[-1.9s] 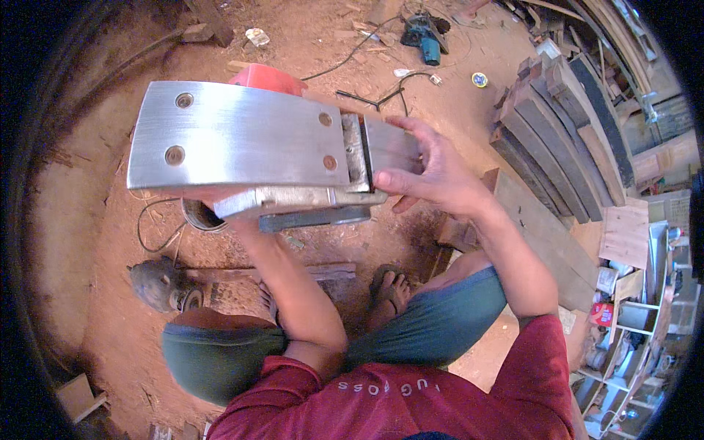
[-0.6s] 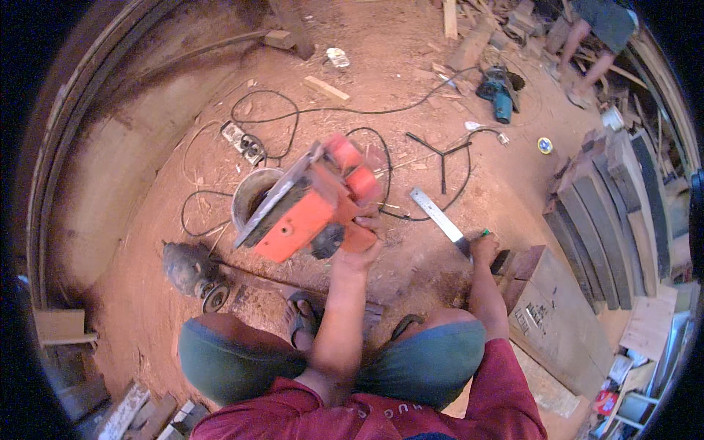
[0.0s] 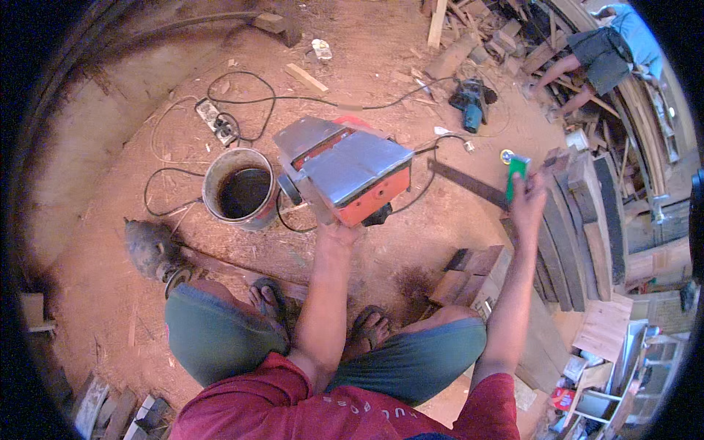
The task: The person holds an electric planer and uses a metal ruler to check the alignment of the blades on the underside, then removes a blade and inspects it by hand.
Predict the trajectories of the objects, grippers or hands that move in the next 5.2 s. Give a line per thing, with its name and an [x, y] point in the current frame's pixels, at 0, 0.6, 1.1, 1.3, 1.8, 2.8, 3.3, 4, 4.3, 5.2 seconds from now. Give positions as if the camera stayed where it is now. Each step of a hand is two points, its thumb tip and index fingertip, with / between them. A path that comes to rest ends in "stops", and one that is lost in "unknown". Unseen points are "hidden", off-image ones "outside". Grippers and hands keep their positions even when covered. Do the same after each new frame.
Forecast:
orange electric planer: [343, 174] [383, 177] [379, 179] [384, 176] [385, 180] [393, 185] [395, 186] [397, 186] [394, 184] [392, 176]
metal try square ruler with green handle: [489, 192] [476, 134] [469, 155] [468, 149] [471, 150] [494, 155] [492, 147] [481, 161] [480, 157] [472, 154]
left hand: [326, 178]/[349, 166] [328, 169]/[352, 156] [317, 169]/[347, 153] [324, 167]/[352, 149] [325, 168]/[352, 149] [314, 169]/[343, 143] [326, 170]/[342, 148] [334, 170]/[344, 151] stops
right hand: [514, 176]/[516, 178] [586, 123]/[567, 121] [570, 131]/[555, 137] [575, 134]/[559, 140] [580, 137]/[558, 144] [584, 136]/[560, 137] [582, 134]/[559, 134] [604, 151]/[580, 162] [602, 153]/[580, 163] [588, 144]/[567, 154]

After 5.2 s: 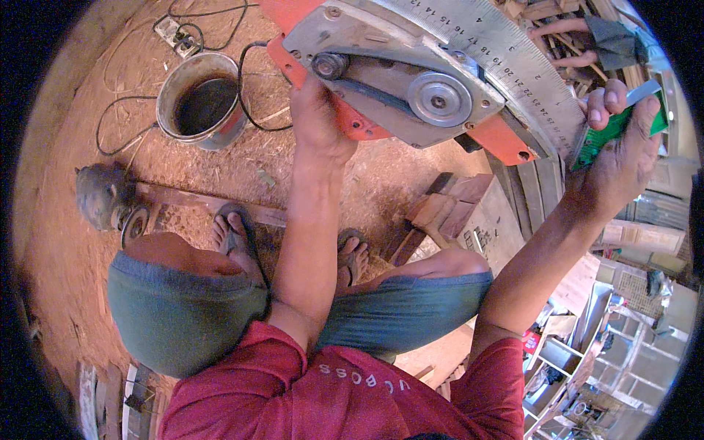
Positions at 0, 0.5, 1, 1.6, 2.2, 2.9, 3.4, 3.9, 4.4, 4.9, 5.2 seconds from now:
orange electric planer: [401, 75] [403, 72] [399, 70] [395, 68] [369, 71] [366, 79] [384, 85] [388, 87] [391, 97] [400, 93] [406, 96]
metal try square ruler with green handle: [519, 64] [518, 63] [514, 61] [531, 63] [529, 82] [507, 79] [538, 59] [507, 71] [506, 70] [509, 72] [515, 78]
right hand: [649, 103]/[627, 102] [638, 92]/[620, 93] [640, 94]/[619, 89] [656, 110]/[634, 95] [540, 61]/[508, 79] [507, 84]/[485, 83] [654, 128]/[626, 111] [645, 113]/[614, 108] [637, 109]/[608, 101] [634, 103]/[601, 99] [638, 106]/[601, 105]

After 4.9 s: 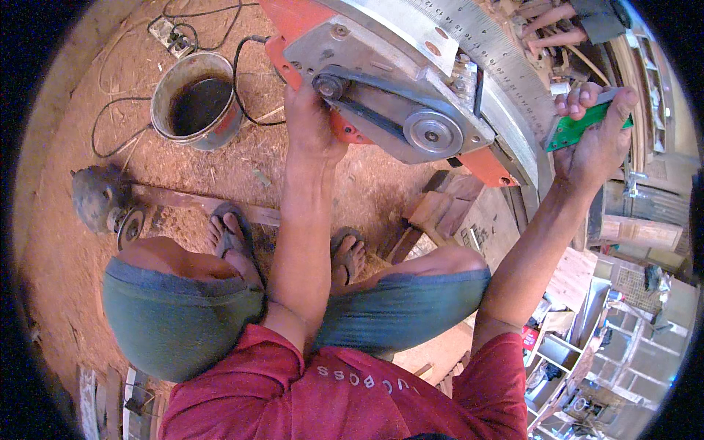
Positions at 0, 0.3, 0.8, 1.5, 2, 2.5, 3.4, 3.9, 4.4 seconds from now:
orange electric planer: [396, 90] [402, 93] [408, 96] [417, 94] [414, 95] [399, 91] [404, 86] [404, 83] [399, 80]
metal try square ruler with green handle: [506, 68] [512, 74] [516, 72] [520, 65] [520, 69] [522, 85] [513, 74] stops
left hand: [315, 61]/[333, 43] [321, 61]/[336, 42] [296, 61]/[331, 38] [307, 56]/[336, 39] [321, 58]/[338, 42] [305, 60]/[331, 40] [306, 56]/[333, 37] [321, 56]/[333, 39] [320, 55]/[332, 36]
right hand: [632, 99]/[599, 95] [636, 102]/[599, 101] [640, 107]/[606, 98] [646, 113]/[608, 98] [645, 112]/[606, 99] [676, 161]/[644, 142] [670, 146]/[634, 121] [667, 138]/[628, 124] [671, 147]/[630, 127]

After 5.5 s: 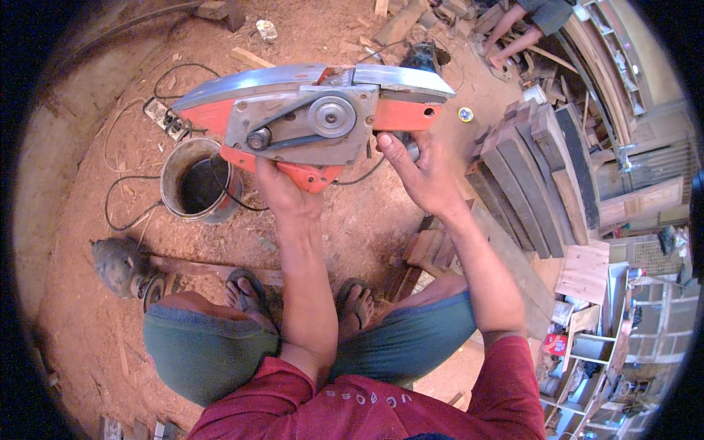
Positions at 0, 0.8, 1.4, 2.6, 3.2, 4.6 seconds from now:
orange electric planer: [313, 121] [328, 104] [349, 113] [331, 115] [315, 133] [349, 176]
metal try square ruler with green handle: hidden [410, 151] [424, 142] [416, 139] [486, 139] [437, 137]
left hand: [257, 134]/[280, 107] [297, 133]/[301, 120] [322, 149]/[330, 134] [308, 147]/[313, 137] [271, 145]/[296, 116] [295, 155]/[327, 129]
right hand: [380, 141]/[381, 129] [375, 128]/[382, 125] [386, 111]/[394, 124] [383, 115]/[403, 125] [503, 105]/[505, 101] [597, 139]/[566, 127]

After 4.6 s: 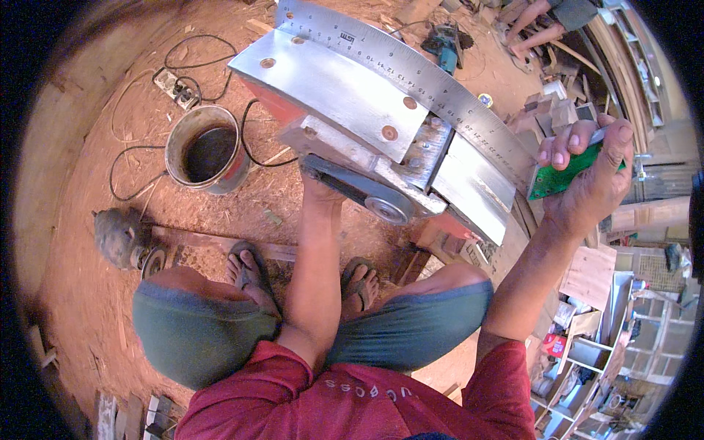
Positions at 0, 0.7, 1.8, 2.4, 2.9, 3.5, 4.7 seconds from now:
orange electric planer: [363, 148] [386, 146] [410, 144] [397, 137] [397, 145] [395, 139] [396, 132]
metal try square ruler with green handle: [462, 110] [474, 105] [495, 96] [510, 102] [474, 118] [467, 115] [469, 112]
left hand: [307, 124]/[343, 99] [298, 128]/[339, 101] [310, 122]/[340, 96] [321, 124]/[338, 101] [334, 125]/[342, 103] [334, 123]/[342, 102] [331, 120]/[342, 98]
right hand: [630, 133]/[598, 116] [623, 121]/[591, 119] [627, 122]/[599, 118] [660, 166]/[621, 138] [646, 148]/[604, 134] [633, 136]/[597, 126] [609, 107]/[568, 108]

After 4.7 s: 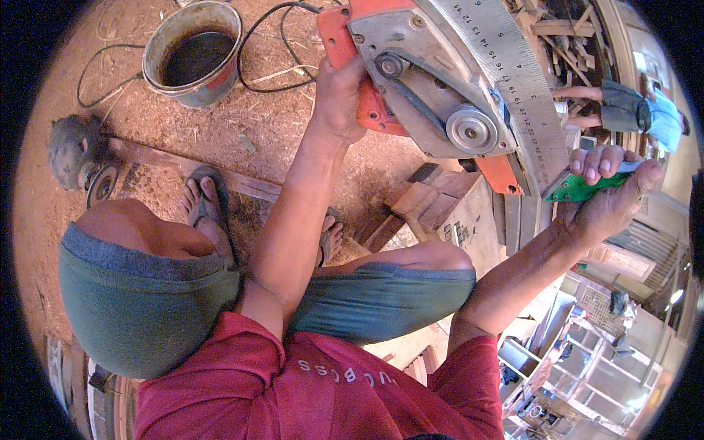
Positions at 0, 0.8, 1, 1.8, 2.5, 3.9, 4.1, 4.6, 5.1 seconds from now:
orange electric planer: [435, 88] [437, 84] [438, 85] [413, 56] [409, 49] [399, 87] [403, 84] [416, 86] [418, 84]
metal try square ruler with green handle: [530, 104] [530, 97] [530, 98] [608, 108] [600, 137] [500, 96] [501, 98] [505, 100] [507, 96]
left hand: [368, 48]/[384, 30] [372, 50]/[384, 37] [373, 50]/[384, 37] [360, 40]/[371, 23] [361, 43]/[363, 23] [359, 60]/[368, 43] [361, 60]/[371, 42] [358, 53]/[372, 38] [364, 58]/[372, 43]
right hand: [659, 178]/[624, 153] [655, 167]/[622, 149] [653, 165]/[624, 148] [496, 127]/[545, 94] [480, 121]/[508, 81] [627, 151]/[600, 126] [628, 150]/[599, 124] [619, 137]/[590, 112] [618, 138]/[590, 114]

